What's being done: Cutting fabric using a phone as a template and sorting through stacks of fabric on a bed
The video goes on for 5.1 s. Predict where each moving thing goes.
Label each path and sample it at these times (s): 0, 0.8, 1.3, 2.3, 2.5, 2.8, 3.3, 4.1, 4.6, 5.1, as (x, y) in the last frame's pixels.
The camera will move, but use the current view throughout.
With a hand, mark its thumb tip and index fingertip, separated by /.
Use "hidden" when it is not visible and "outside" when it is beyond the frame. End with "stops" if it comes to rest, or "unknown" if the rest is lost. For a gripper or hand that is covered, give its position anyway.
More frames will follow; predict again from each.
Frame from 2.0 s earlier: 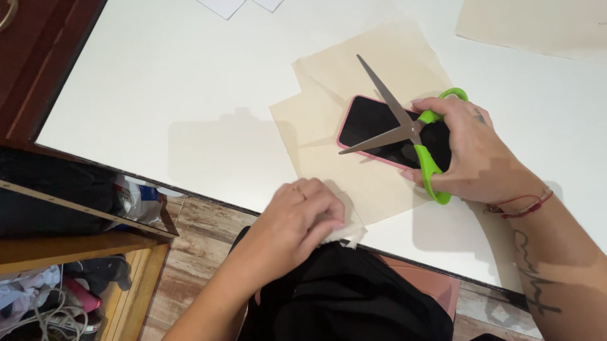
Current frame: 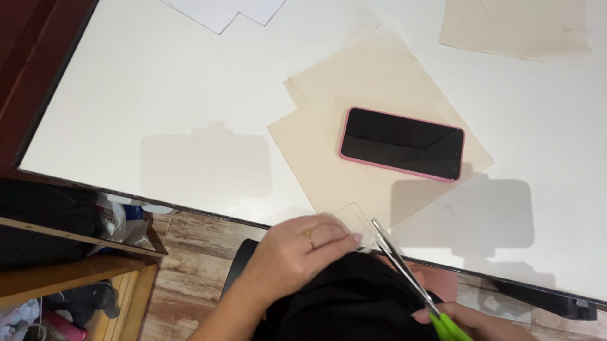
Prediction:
green-handled scissors: (427, 299) (402, 267) (400, 265) (400, 267) (400, 267) (400, 267) (391, 250) (391, 251) (441, 301) (403, 147)
phone in pink case: (402, 144) (402, 144) (402, 144) (402, 144) (402, 144) (402, 144) (402, 144) (402, 144) (402, 144) (391, 150)
beige fabric with notched corners: (375, 133) (375, 129) (376, 128) (376, 129) (376, 129) (375, 129) (375, 131) (373, 131) (376, 132) (363, 139)
left hand: (350, 244)/(356, 238) (351, 250)/(360, 248) (352, 250)/(359, 248) (350, 250)/(358, 247) (349, 250)/(358, 248) (351, 251)/(357, 250) (348, 251)/(360, 250) (347, 250)/(358, 251) (340, 252)/(351, 247) (345, 253)/(357, 241)
right hand: outside/(411, 317) (415, 310)/(392, 278) (413, 308)/(391, 274) (416, 311)/(395, 273) (415, 311)/(393, 277) (415, 313)/(395, 274) (402, 285)/(379, 265) (403, 288)/(382, 270) (471, 335)/(441, 313) (408, 182)/(409, 125)

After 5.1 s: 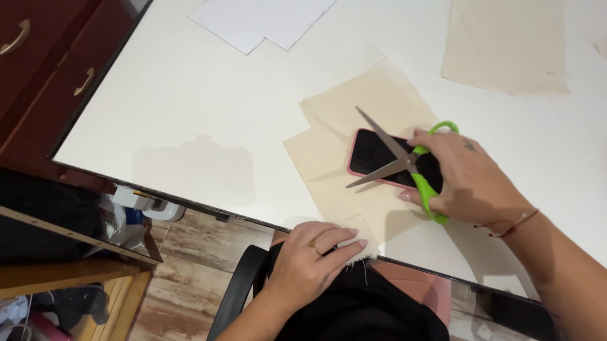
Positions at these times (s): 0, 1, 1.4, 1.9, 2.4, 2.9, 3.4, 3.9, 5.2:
green-handled scissors: (406, 162) (426, 166) (452, 218) (421, 262) (405, 260) (406, 264) (407, 266) (403, 266) (573, 222)
phone in pink case: (396, 162) (413, 175) (423, 183) stops
beige fabric with notched corners: (372, 152) (421, 213) (421, 217) (424, 215) (425, 207) (424, 207) (424, 209) (425, 209) (414, 140)
small beige fabric scraps: hidden (333, 256) (339, 270) (343, 273) (344, 271) (342, 273) (343, 274) (343, 273) (443, 191)
left hand: (351, 253)/(363, 241) (324, 255)/(323, 250) (344, 262)/(351, 265) (350, 269)/(358, 268) (350, 273)/(355, 276) (349, 274)/(349, 283) (349, 274)/(349, 282) (350, 274)/(349, 283) (461, 201)/(470, 184)
right hand: (410, 194)/(413, 142) (419, 211)/(429, 155) (480, 259)/(448, 221) (466, 279)/(436, 301) (437, 288)/(415, 292) (440, 295)/(417, 292) (439, 297)/(419, 292) (428, 295)/(416, 294) (590, 267)/(599, 233)

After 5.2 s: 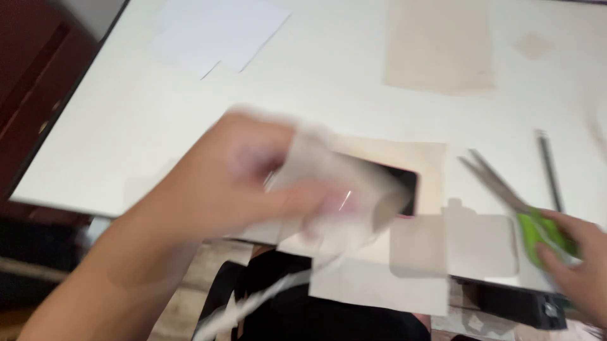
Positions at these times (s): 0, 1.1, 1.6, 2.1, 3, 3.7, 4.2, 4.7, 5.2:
green-handled scissors: (521, 207) (499, 210) (500, 204) stops
phone in pink case: (384, 185) (384, 185) (384, 185) (384, 185) (384, 185) (384, 185) (384, 185) (384, 185) (369, 186)
small beige fabric scraps: (337, 194) (526, 74) (601, 141) (558, 132) outside outside hidden hidden hidden
left hand: (345, 202)/(363, 186) (568, 60)/(549, 51) outside (546, 130)/(553, 127) (533, 134)/(536, 124) (532, 136)/(541, 123) (558, 126)/(551, 121) (559, 55)/(585, 24) (321, 122)/(333, 111)
right hand: (541, 248)/(545, 215) (512, 243)/(519, 230) (555, 238)/(553, 223) (539, 144)/(561, 113) outside outside outside outside (390, 223)/(379, 171)

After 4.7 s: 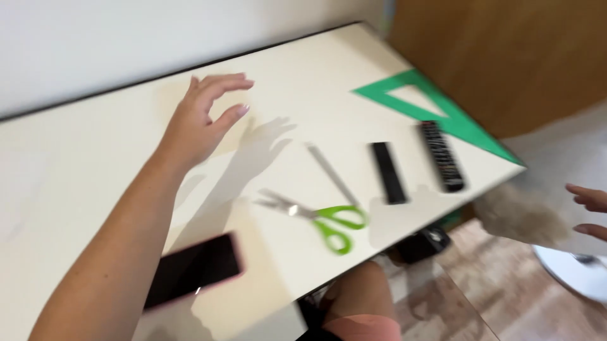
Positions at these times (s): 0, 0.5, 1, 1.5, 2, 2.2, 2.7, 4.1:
phone in pink case: (190, 272) (180, 280) (178, 281) (233, 227) (232, 232) (229, 232) (223, 237) (223, 237)
beige fabric with notched corners: (223, 298) (223, 298) (213, 302) (4, 315) outside hidden (169, 124) (314, 67)
left hand: (248, 108)/(250, 83) (124, 237)/(134, 219) (203, 231)/(196, 222) outside outside outside (43, 92)/(72, 101) (178, 158)/(172, 139)
right hand: (546, 219)/(543, 171) (227, 291)/(197, 250) (207, 294)/(178, 255) (251, 249)/(238, 206) (235, 245)/(226, 225) (214, 253)/(206, 217) (268, 102)/(270, 59) (334, 160)/(344, 153)

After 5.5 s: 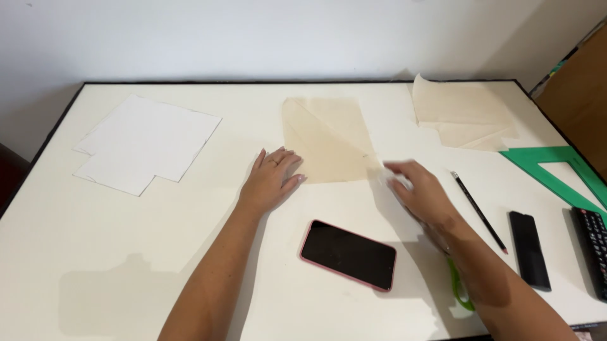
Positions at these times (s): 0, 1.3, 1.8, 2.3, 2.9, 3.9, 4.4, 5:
rectangular beige fabric: (327, 140) (322, 147) (312, 147) (305, 145) (292, 150) (290, 144) (280, 149) (273, 149)
left hand: (303, 177)/(301, 162) (301, 174)/(296, 157) (301, 179)/(297, 159) (313, 188)/(309, 170) (327, 176)/(326, 155) (324, 173)/(321, 153) (316, 168)/(310, 149) (330, 172)/(319, 151)

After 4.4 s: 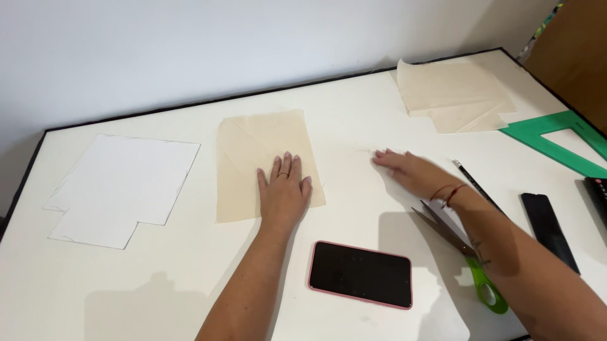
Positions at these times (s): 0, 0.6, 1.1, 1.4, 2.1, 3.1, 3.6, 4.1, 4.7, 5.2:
phone in pink case: (360, 275) (360, 275) (360, 275) (360, 275) (360, 275) (360, 275) (360, 275) (360, 275) (366, 262) (385, 243)
rectangular beige fabric: (267, 166) (259, 168) (258, 169) (257, 169) (248, 168) (248, 168) (254, 162) (279, 214) (258, 236) (258, 236)
white paper template: (123, 188) (123, 188) (123, 188) (123, 188) (123, 188) (123, 188) (123, 188) (123, 188) (123, 188) (133, 197)
left hand: (309, 179)/(299, 159) (325, 182)/(309, 161) (322, 181)/(310, 163) (323, 180)/(311, 163) (335, 200)/(338, 171) (314, 136)/(307, 121) (304, 190)/(297, 166) (262, 219)/(266, 208) (138, 247)/(108, 221) (156, 246)/(121, 214)
right hand: (390, 169)/(375, 156) (395, 173)/(379, 162) (394, 180)/(394, 162) (375, 170)/(376, 166) outside unknown

